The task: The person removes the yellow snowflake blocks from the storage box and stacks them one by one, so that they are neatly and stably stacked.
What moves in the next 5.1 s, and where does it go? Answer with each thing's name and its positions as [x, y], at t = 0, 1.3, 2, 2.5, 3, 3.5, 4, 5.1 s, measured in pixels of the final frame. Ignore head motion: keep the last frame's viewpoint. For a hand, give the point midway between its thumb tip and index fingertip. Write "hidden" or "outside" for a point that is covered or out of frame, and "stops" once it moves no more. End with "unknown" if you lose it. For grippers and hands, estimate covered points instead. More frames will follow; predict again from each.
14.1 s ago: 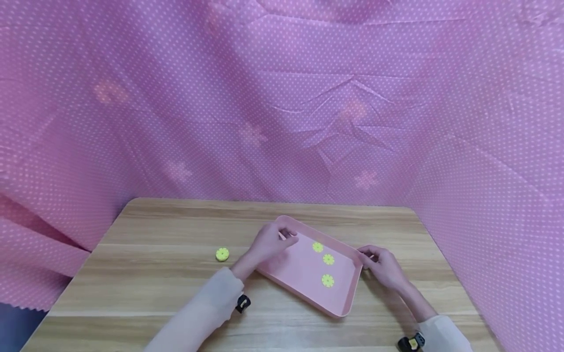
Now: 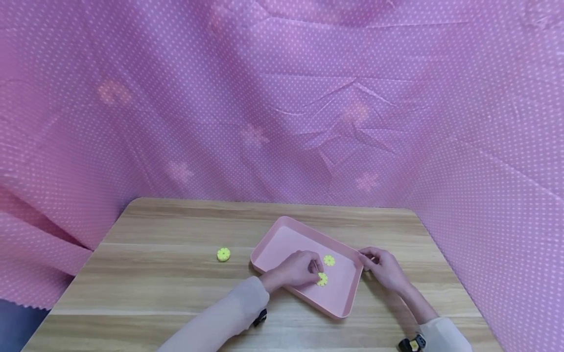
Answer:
yellow snowflake block: [322, 279] [290, 252] [253, 245] [227, 246] [223, 251] [223, 254] [223, 254] hidden
left hand: [316, 276] [285, 249] [245, 243] [220, 246] [216, 251] [215, 252] [216, 253] [241, 243]

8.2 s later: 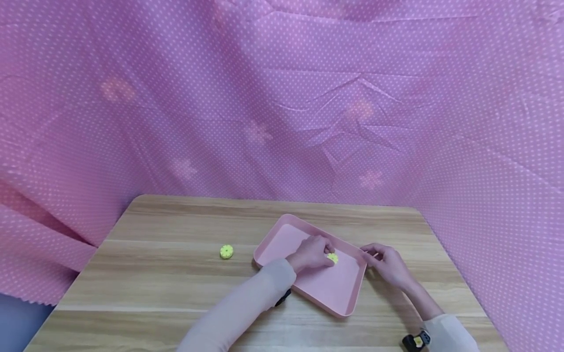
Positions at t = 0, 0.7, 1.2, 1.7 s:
yellow snowflake block: [332, 258] [328, 256] [325, 256] [319, 255]
left hand: [329, 258] [324, 256] [317, 253] [311, 253]

